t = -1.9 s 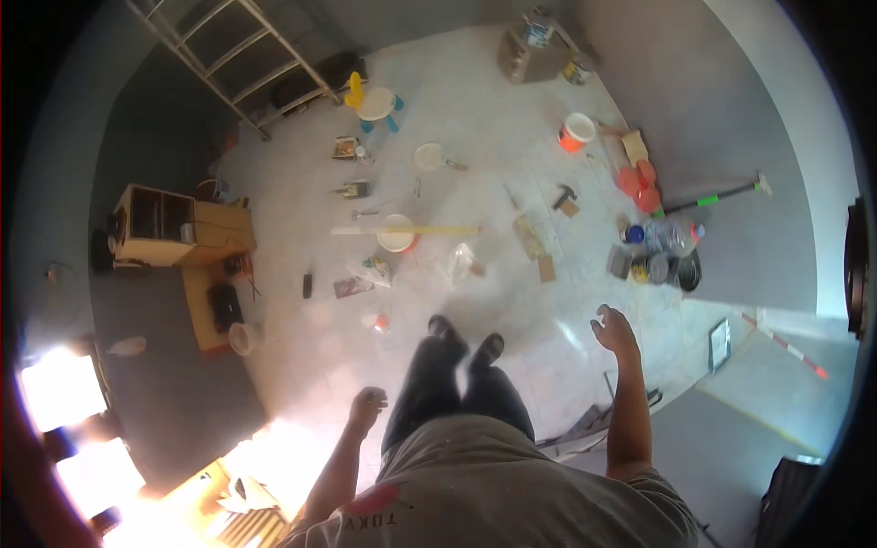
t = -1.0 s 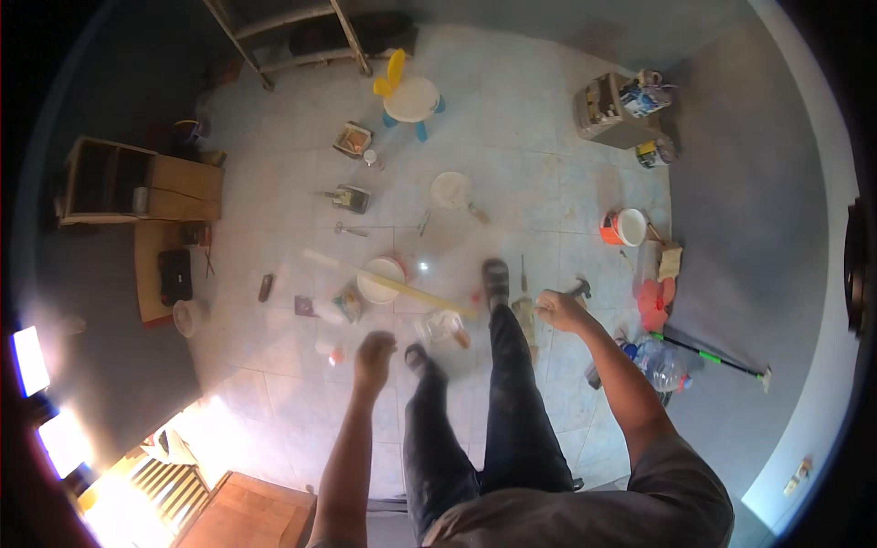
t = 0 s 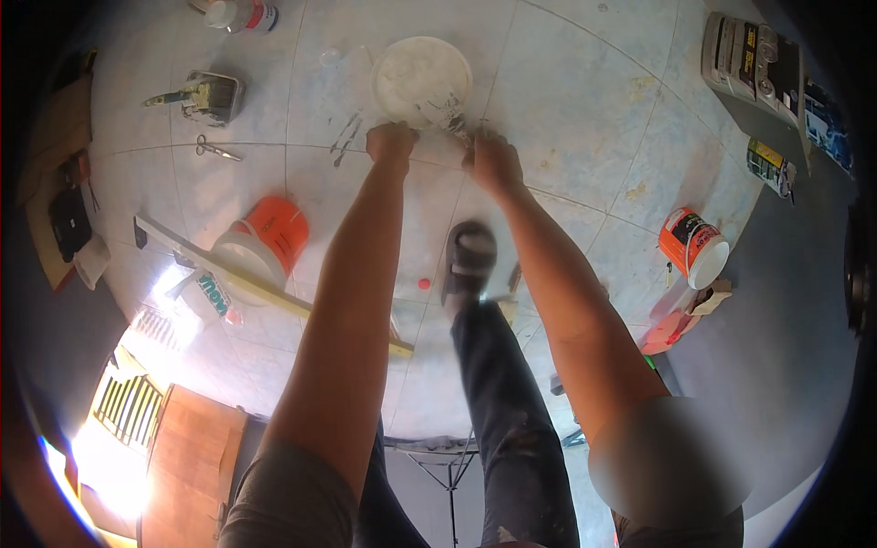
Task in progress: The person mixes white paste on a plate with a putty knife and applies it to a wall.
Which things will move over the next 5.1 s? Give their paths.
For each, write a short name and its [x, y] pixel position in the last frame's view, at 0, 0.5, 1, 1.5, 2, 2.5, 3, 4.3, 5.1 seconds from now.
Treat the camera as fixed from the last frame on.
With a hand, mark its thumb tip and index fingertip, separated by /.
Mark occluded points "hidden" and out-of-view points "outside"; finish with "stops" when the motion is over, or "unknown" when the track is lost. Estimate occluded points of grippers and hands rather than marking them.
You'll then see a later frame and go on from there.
white round plate of paste: [422, 82] [439, 86] [511, 252] hidden hidden outside outside outside outside
putty knife with wooden handle: [460, 132] [475, 133] [569, 403] hidden hidden outside outside outside outside
left hand: [407, 123]/[408, 128] [412, 123]/[419, 112] [464, 505]/[489, 418] unknown
right hand: [469, 156]/[481, 137] [486, 159]/[500, 156] outside unknown

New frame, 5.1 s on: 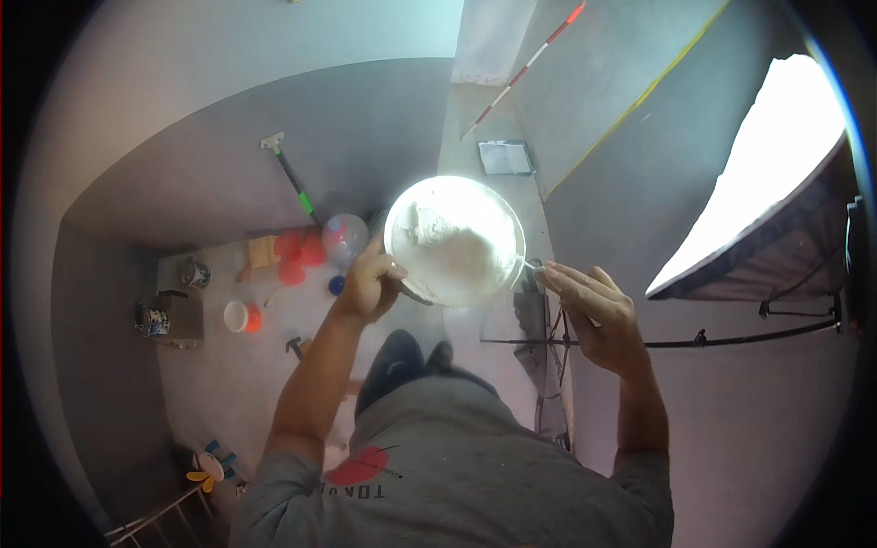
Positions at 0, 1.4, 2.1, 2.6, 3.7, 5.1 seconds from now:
white round plate of paste: [454, 240] [446, 181] [520, 195] [509, 186] [430, 93] [414, 111]
putty knife with wooden handle: [528, 266] [461, 149] [537, 140] [529, 131] [449, 71] hidden
left hand: [393, 269]/[412, 225] [424, 147]/[431, 134] [506, 136]/[513, 133] [497, 126]/[500, 122] outside [324, 108]/[319, 114]
right hand: [566, 311]/[546, 276] [478, 141]/[508, 123] [559, 139]/[558, 138] [544, 125]/[544, 126] [448, 61]/[445, 60] [351, 87]/[352, 85]

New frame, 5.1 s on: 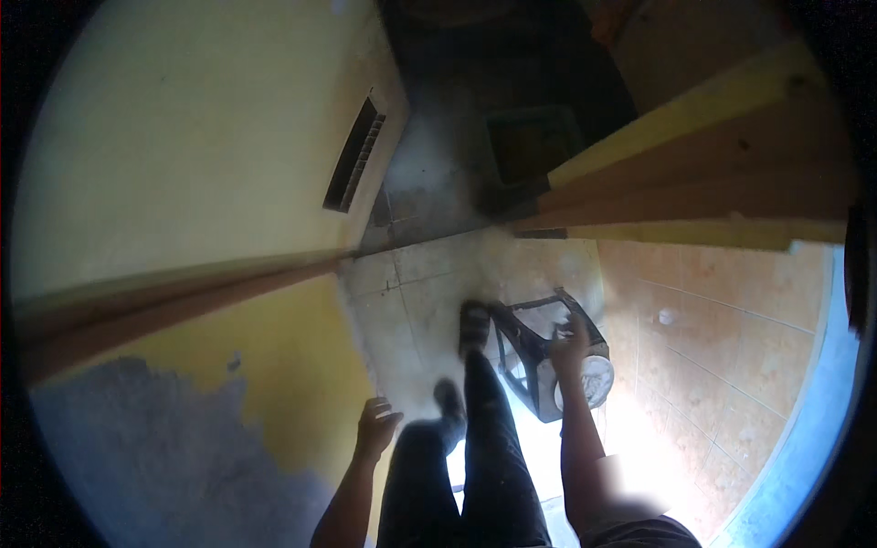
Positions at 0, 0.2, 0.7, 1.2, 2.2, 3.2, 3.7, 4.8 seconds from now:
small clear plastic bottle: hidden hidden [469, 223] [503, 154] [559, 36] [572, 37] stops
left hand: [397, 418]/[381, 402] [386, 351]/[375, 340] [346, 311]/[343, 302] [405, 187]/[389, 122] outside outside outside outside
right hand: [551, 333]/[562, 320] [484, 278]/[499, 267] [459, 239]/[479, 224] [396, 173]/[423, 154] outside outside outside outside

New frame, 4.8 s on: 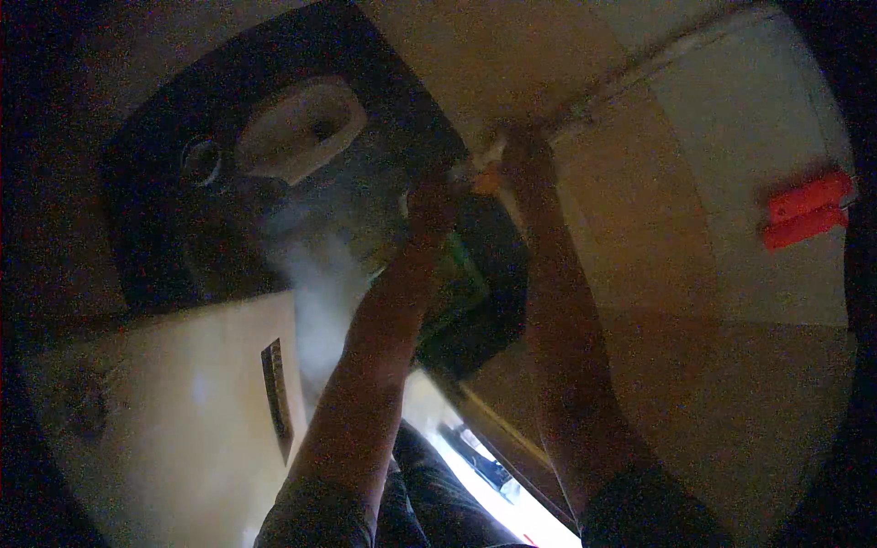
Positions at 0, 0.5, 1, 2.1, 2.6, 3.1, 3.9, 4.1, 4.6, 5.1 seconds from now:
small clear plastic bottle: [456, 178] [461, 177] [466, 176] [443, 207] [391, 434] outside [536, 546] [555, 531] [559, 517] [558, 503]
water tap handle: [493, 149] [495, 152] [497, 151] [482, 163] [513, 200] hidden hidden hidden hidden hidden
left hand: [462, 179]/[447, 151] [463, 178]/[449, 149] [468, 176]/[456, 147] [450, 217]/[435, 183] [405, 433]/[376, 419] outside [538, 545]/[536, 542] [557, 532]/[556, 526] [559, 519]/[562, 510] [557, 508]/[561, 496]
right hand: [506, 150]/[509, 123] [507, 155]/[513, 130] [512, 147]/[520, 124] [500, 133]/[511, 114] [486, 228]/[511, 211] outside [562, 514]/[571, 508] [573, 505]/[578, 501] [582, 501]/[575, 500] [577, 497]/[569, 496]

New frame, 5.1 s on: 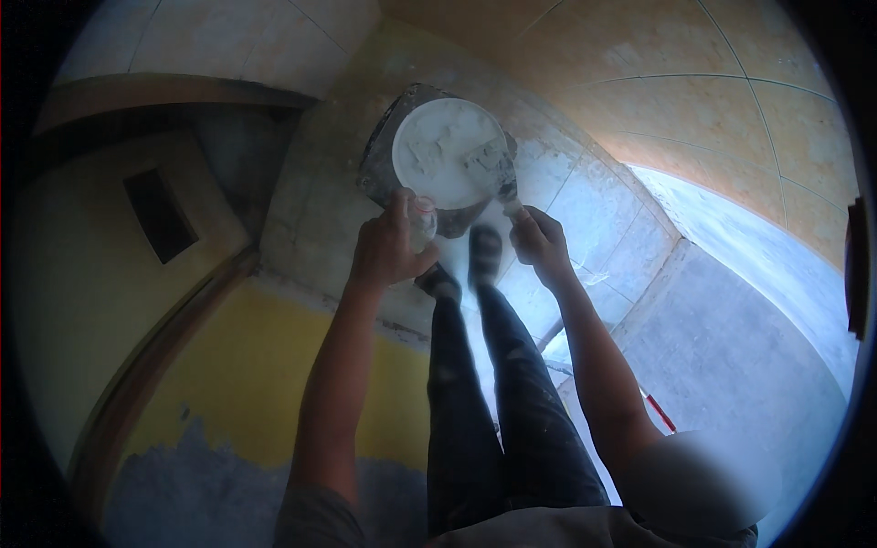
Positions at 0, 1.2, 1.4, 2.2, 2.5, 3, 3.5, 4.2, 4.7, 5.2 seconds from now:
putty knife with wooden handle: [503, 189] [499, 200] [499, 199] [498, 198] [498, 198] [503, 200] [525, 219] [532, 236] [537, 231] [539, 231]
small clear plastic bottle: [419, 223] [422, 215] [424, 217] [427, 216] [429, 216] [431, 210] [330, 258] [282, 252] [317, 294] [327, 286]
left hand: [432, 244]/[414, 197] [436, 223]/[419, 179] [440, 223]/[421, 179] [442, 222]/[426, 179] [442, 220]/[431, 180] [443, 229]/[427, 186] [348, 258]/[316, 245] [302, 244]/[272, 241] [323, 287]/[308, 294] [327, 287]/[314, 300]
right hand: [521, 213]/[505, 217] [519, 218]/[506, 222] [520, 219]/[507, 221] [522, 218]/[509, 222] [524, 214]/[511, 227] [526, 223]/[513, 229] [528, 246]/[516, 261] [482, 292]/[470, 298] [482, 268]/[478, 268] [490, 255]/[487, 253]

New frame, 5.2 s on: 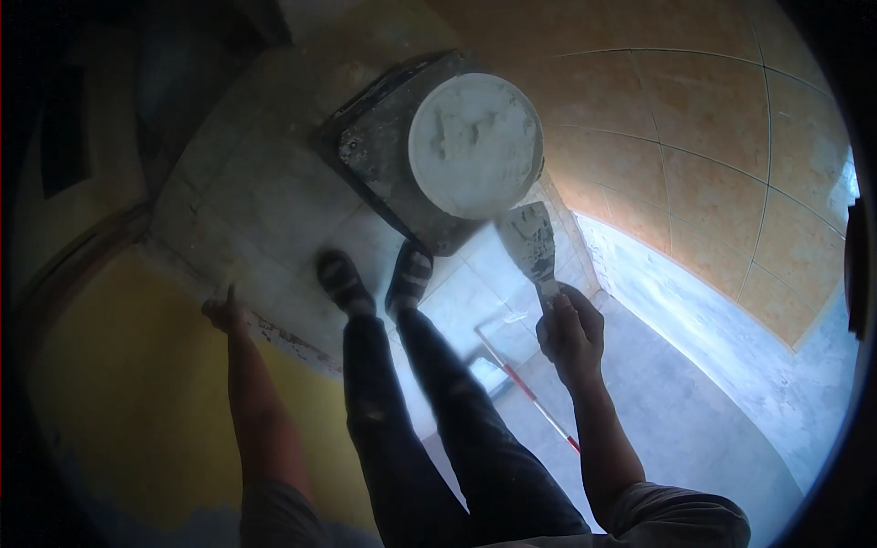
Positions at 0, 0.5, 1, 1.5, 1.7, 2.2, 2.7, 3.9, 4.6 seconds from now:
putty knife with wooden handle: [540, 266] [601, 213] [610, 207] [596, 203] [590, 207] [579, 220] [573, 233] [544, 184] [591, 176]
left hand: [230, 283]/[210, 298] [361, 156]/[352, 147] [427, 149]/[408, 113] [430, 138]/[422, 110] [430, 135]/[424, 107] [427, 128]/[424, 100] [439, 129]/[435, 105] [457, 134]/[456, 105] [447, 145]/[444, 112]
right hand: [562, 294]/[541, 289] [625, 247]/[618, 218] [634, 231]/[620, 213] [619, 229]/[607, 213] [609, 224]/[598, 216] [599, 247]/[586, 231] [587, 255]/[575, 247] [569, 225]/[556, 198] [599, 242]/[606, 172]

